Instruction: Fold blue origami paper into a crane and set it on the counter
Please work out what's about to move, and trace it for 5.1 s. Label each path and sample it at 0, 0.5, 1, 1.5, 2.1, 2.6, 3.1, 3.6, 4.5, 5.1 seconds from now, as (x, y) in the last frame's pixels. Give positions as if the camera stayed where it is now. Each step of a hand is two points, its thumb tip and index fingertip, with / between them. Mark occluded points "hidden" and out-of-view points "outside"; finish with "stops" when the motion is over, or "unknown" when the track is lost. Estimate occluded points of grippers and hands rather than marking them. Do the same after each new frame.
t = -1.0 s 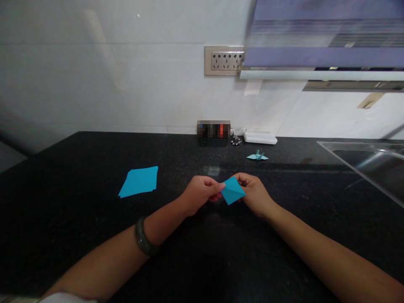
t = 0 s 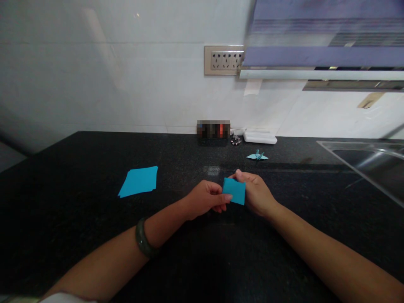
folded blue origami paper: (234, 191) (227, 179) (229, 181) (230, 183) (231, 185) (229, 187) (230, 184) (226, 173) (231, 181) (236, 193)
left hand: (232, 197)/(227, 204) (228, 188)/(226, 196) (231, 193)/(228, 199) (229, 192)/(222, 198) (226, 187)/(220, 196) (224, 185)/(218, 193) (232, 198)/(227, 201) (226, 185)/(223, 192) (230, 192)/(224, 200) (233, 203)/(225, 210)
right hand: (237, 172)/(229, 183) (229, 180)/(232, 174) (226, 184)/(228, 187) (228, 185)/(229, 189) (228, 188)/(228, 191) (227, 191)/(225, 193) (228, 186)/(230, 190) (226, 186)/(227, 188) (233, 177)/(235, 180) (231, 180)/(236, 181)

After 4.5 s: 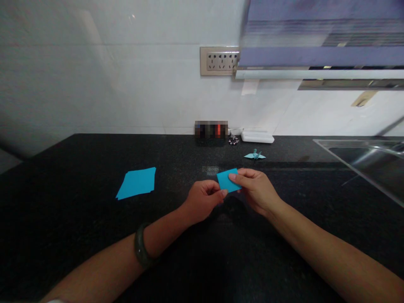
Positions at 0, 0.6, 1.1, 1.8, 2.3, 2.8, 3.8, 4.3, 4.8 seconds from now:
folded blue origami paper: (229, 181) (234, 193) (228, 182) (220, 180) (224, 185) (221, 180) (222, 185) (220, 187) (218, 189)
left hand: (227, 192)/(222, 200) (231, 203)/(223, 210) (225, 189)/(222, 197) (223, 185)/(219, 181) (220, 180)/(221, 181) (217, 176)/(218, 179) (217, 176)/(221, 181) (217, 178)/(220, 182) (219, 180)/(218, 185)
right hand: (230, 177)/(232, 180) (229, 180)/(233, 181) (230, 178)/(232, 182) (226, 180)/(227, 185) (227, 182)/(226, 179) (229, 180)/(233, 177) (231, 191)/(222, 185) (231, 194)/(220, 188) (228, 197)/(218, 189)

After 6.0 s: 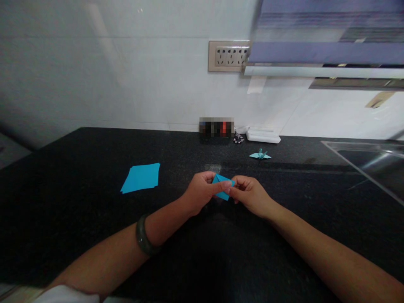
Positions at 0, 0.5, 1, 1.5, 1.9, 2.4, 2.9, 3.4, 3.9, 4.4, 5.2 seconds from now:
folded blue origami paper: (223, 187) (222, 189) (225, 191) (226, 182) (228, 190) (221, 177) (224, 176) (227, 174) (226, 176) (227, 183) (225, 184)
left hand: (230, 184)/(225, 185) (220, 169)/(220, 188) (227, 179)/(225, 187) (223, 173)/(221, 182) (230, 185)/(228, 192) (221, 174)/(220, 179) (223, 175)/(225, 180) (227, 179)/(228, 178) (223, 173)/(227, 176) (227, 179)/(227, 180) (226, 178)/(226, 181)
right hand: (225, 188)/(231, 194) (225, 191)/(233, 196) (225, 187)/(231, 197) (232, 178)/(232, 185) (231, 181)/(229, 186) (230, 192)/(227, 182) (234, 186)/(229, 183) (235, 179)/(233, 182) (238, 177)/(239, 185) (229, 181)/(232, 186) (226, 184)/(232, 190)

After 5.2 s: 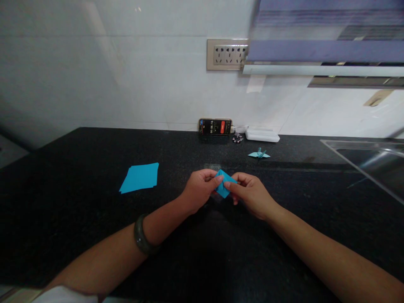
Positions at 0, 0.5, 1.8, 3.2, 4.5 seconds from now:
folded blue origami paper: (224, 183) (224, 184) (225, 179) (228, 186) (232, 188)
left hand: (224, 178)/(225, 180) (225, 180)/(225, 181) (229, 183)/(228, 173) (231, 186)/(229, 191) (232, 185)/(232, 190)
right hand: (225, 184)/(230, 189) (226, 183)/(231, 189) (229, 181)/(231, 184) (229, 182)/(229, 177) (228, 183)/(221, 173)

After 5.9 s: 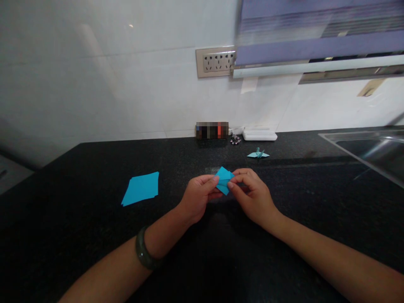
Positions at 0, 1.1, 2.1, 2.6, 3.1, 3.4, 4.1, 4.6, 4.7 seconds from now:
folded blue origami paper: (223, 180) (224, 180) (224, 181) (225, 180) (223, 180) (224, 184) (223, 190) (227, 196) (228, 196)
left hand: (220, 178)/(225, 182) (224, 182)/(225, 188) (223, 181)/(225, 190) (213, 171)/(226, 183) (220, 178)/(225, 187) (223, 181)/(224, 187) (226, 187)/(225, 193) (227, 192)/(226, 199) (227, 192)/(226, 200)
right hand: (232, 185)/(230, 186) (230, 185)/(230, 191) (231, 186)/(234, 192) (232, 185)/(235, 191) (228, 184)/(232, 178) (227, 196)/(223, 173) (225, 188)/(229, 193) (227, 185)/(228, 188) (227, 185)/(228, 190)

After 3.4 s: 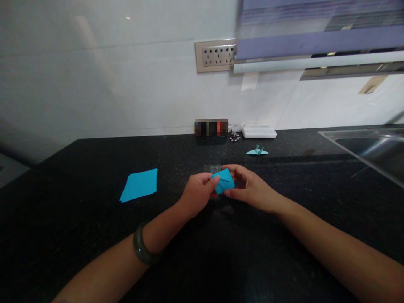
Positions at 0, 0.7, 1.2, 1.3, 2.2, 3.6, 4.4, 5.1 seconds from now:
folded blue origami paper: (223, 181) (223, 187) (227, 193) (227, 193) (229, 184) (227, 182) (226, 181) (227, 185)
left hand: (222, 178)/(223, 184) (225, 184)/(224, 190) (226, 189)/(225, 196) (226, 189)/(225, 197) (229, 197)/(230, 176) (225, 182)/(222, 188) (233, 186)/(232, 189) (226, 181)/(230, 187)
right hand: (226, 193)/(222, 170) (225, 185)/(228, 190) (226, 182)/(227, 185) (226, 182)/(228, 187) (234, 174)/(234, 179) (236, 173)/(235, 179) (224, 186)/(227, 183) (240, 164)/(229, 180)

